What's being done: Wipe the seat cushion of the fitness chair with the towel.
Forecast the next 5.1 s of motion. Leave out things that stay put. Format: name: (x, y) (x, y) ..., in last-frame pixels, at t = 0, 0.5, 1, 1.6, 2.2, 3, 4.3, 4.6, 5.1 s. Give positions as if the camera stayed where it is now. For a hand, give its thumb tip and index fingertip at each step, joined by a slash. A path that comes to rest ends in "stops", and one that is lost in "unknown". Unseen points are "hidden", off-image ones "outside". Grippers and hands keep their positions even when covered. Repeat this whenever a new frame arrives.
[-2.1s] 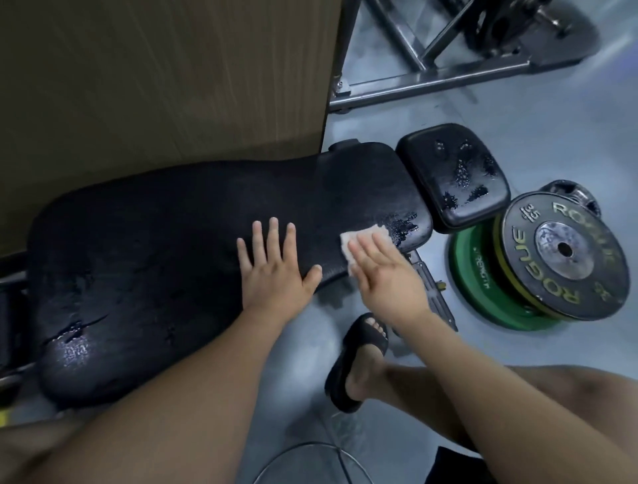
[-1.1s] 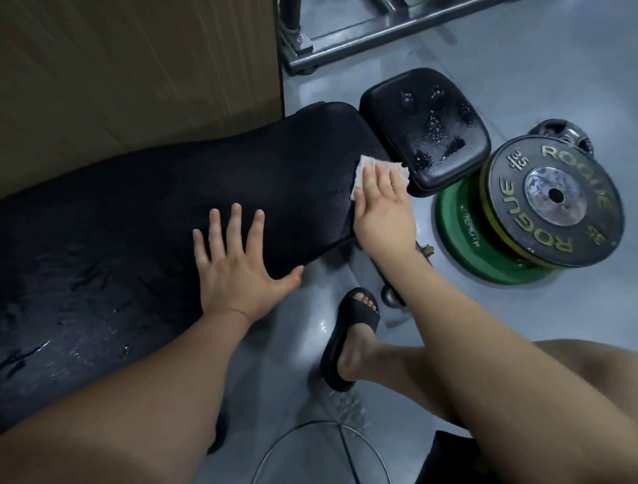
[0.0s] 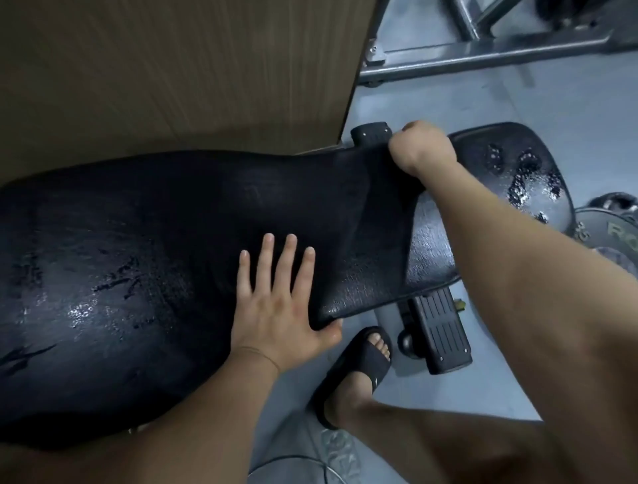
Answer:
white wipe towel: (388, 165) (344, 148) (343, 150) (440, 185) (464, 236) (411, 300) (353, 320) (297, 360) (309, 350)
left hand: (338, 320)/(303, 250) (336, 321)/(304, 252) (338, 323)/(303, 251) (341, 319)/(307, 248) (342, 319)/(309, 249) (273, 344)/(287, 298) (232, 380)/(248, 310) (229, 376)/(249, 308) (224, 373)/(251, 304)
right hand: (403, 136)/(406, 139) (344, 140)/(351, 152) (347, 143)/(358, 158) (439, 193)/(458, 170) (461, 252)/(477, 229) (394, 315)/(422, 287) (346, 324)/(334, 331) (304, 376)/(289, 380) (312, 361)/(295, 359)

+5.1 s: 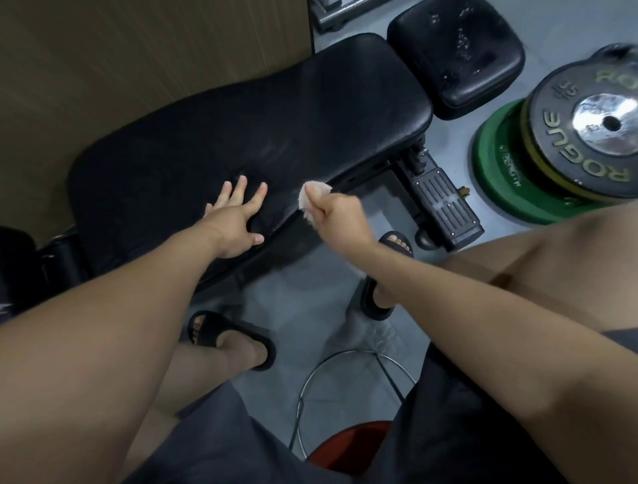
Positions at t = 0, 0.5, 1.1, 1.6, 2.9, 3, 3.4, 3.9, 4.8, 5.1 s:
white wipe towel: (312, 198) (342, 178) (356, 181) (305, 215) (378, 136) (399, 133) (422, 128) (409, 146) (269, 197) (248, 196)
left hand: (257, 237)/(263, 182) (258, 238)/(263, 180) (260, 238)/(262, 176) (260, 235)/(263, 175) (263, 203)/(247, 173) (279, 195)/(263, 162) (329, 183)/(327, 137) (323, 186)/(327, 138) (216, 254)/(195, 191) (207, 260)/(181, 196)
right hand: (316, 205)/(304, 208) (345, 185)/(337, 182) (365, 177)/(371, 175) (310, 219)/(312, 214) (387, 154)/(373, 152) (405, 147)/(389, 147) (426, 134)/(414, 133) (413, 150)/(409, 145) (288, 212)/(262, 202) (263, 209)/(248, 204)

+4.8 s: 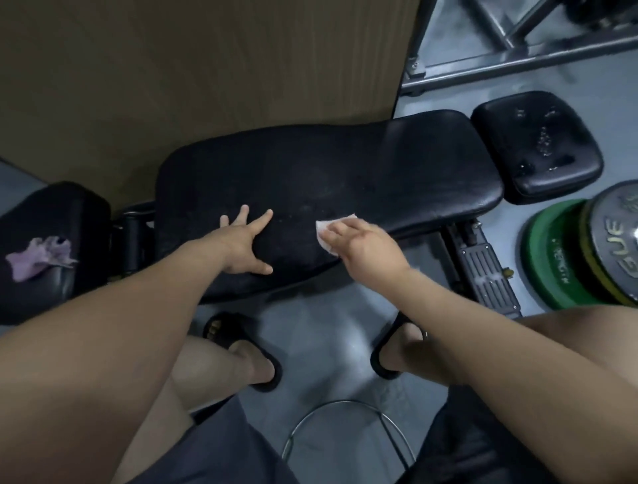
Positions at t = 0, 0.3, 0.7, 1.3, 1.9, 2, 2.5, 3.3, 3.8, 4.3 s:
white wipe towel: (333, 232) (311, 225) (285, 223) (254, 216) (236, 251) (244, 275) (215, 271) (143, 281) (178, 191) (159, 167)
left hand: (271, 270)/(270, 208) (260, 273)/(256, 209) (254, 273)/(228, 207) (234, 285)/(217, 222) (221, 285)/(217, 224) (222, 283)/(217, 223) (183, 292)/(178, 273) (119, 285)/(122, 272) (199, 274)/(172, 242) (199, 274)/(175, 241)
right hand: (346, 250)/(325, 234) (326, 241)/(311, 232) (307, 238)/(295, 235) (281, 225)/(265, 218) (262, 262)/(249, 259) (273, 281)/(253, 279) (246, 274)/(227, 270) (183, 281)/(165, 288) (207, 195)/(189, 187) (183, 183)/(174, 177)

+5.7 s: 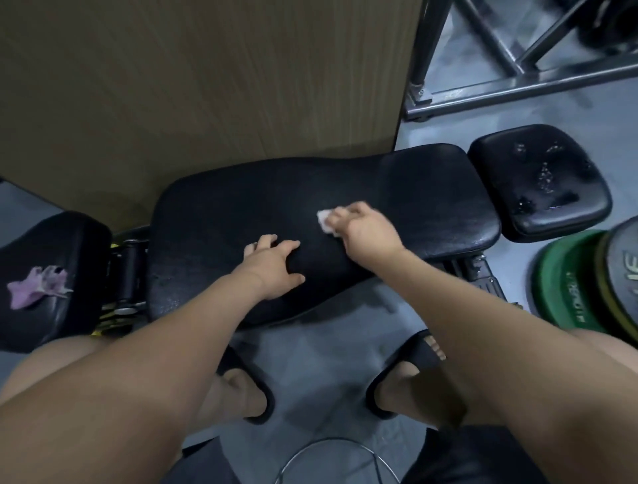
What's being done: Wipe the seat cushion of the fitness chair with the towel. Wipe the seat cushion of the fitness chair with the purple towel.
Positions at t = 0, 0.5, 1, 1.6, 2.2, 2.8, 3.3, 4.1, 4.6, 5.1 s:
white wipe towel: (326, 220) (430, 191) (503, 174) (538, 193) hidden hidden hidden hidden hidden hidden
purple towel: (38, 286) hidden hidden hidden (36, 288) (123, 248) (174, 271) (187, 208) (190, 194) (206, 180)
left hand: (304, 274)/(298, 238) (372, 243)/(364, 207) (401, 256)/(410, 211) (356, 244)/(354, 214) (44, 319)/(42, 302) (90, 261)/(93, 251) (171, 276)/(163, 258) (182, 211)/(179, 195) (184, 198)/(181, 180) (190, 174)/(199, 176)
right hand: (347, 233)/(328, 224) (443, 212)/(428, 202) (511, 188)/(493, 192) (422, 181)/(415, 174) (115, 271)/(106, 262) (183, 242)/(176, 241) (207, 259)/(205, 251) (220, 236)/(225, 210) (226, 236)/(229, 210) (226, 237)/(229, 210)

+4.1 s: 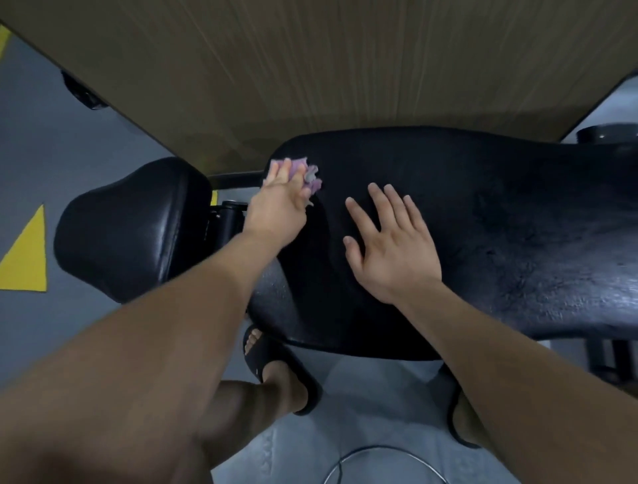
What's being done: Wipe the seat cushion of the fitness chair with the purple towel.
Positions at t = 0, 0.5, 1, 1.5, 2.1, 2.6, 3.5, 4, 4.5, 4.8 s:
purple towel: (298, 175) (304, 152) (322, 136) (273, 178) (266, 246) (262, 282) (293, 329) (281, 307) (290, 285) (316, 291)
left hand: (300, 184)/(298, 161) (303, 166)/(301, 141) (315, 134)/(320, 136) (269, 181)/(267, 171) (262, 255)/(260, 229) (256, 300)/(255, 268) (271, 351)/(293, 317) (260, 325)/(269, 286) (288, 300)/(280, 265) (312, 301)/(312, 263)
right hand: (351, 233)/(357, 196) (355, 233)/(361, 195) (355, 233)/(361, 195) (354, 232)/(361, 192) (357, 230)/(362, 192) (354, 233)/(360, 194) (411, 294)/(421, 249) stops

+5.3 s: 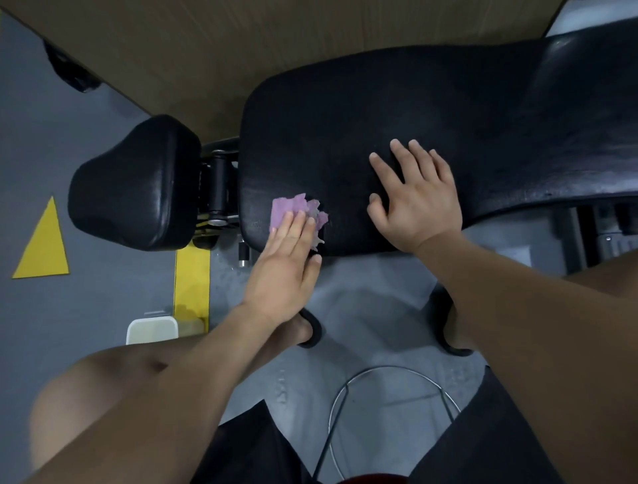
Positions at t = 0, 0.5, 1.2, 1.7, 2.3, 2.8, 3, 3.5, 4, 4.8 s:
purple towel: (298, 216) (295, 173) (294, 101) (295, 113) (308, 81) (320, 63) (322, 83) (334, 79) (346, 67) (333, 149)
left hand: (317, 252)/(310, 218) (324, 210)/(305, 171) (319, 117)/(297, 95) (316, 134)/(298, 107) (306, 94)/(310, 73) (324, 73)/(321, 47) (328, 108)/(326, 78) (337, 101)/(341, 70) (349, 91)/(355, 60) (335, 174)/(340, 140)
right hand: (378, 191)/(382, 151) (378, 191)/(384, 149) (382, 188)/(390, 143) (385, 184)/(391, 142) (388, 187)/(391, 144) (388, 186)/(391, 143) (388, 187)/(391, 144) (390, 186)/(392, 143) stops

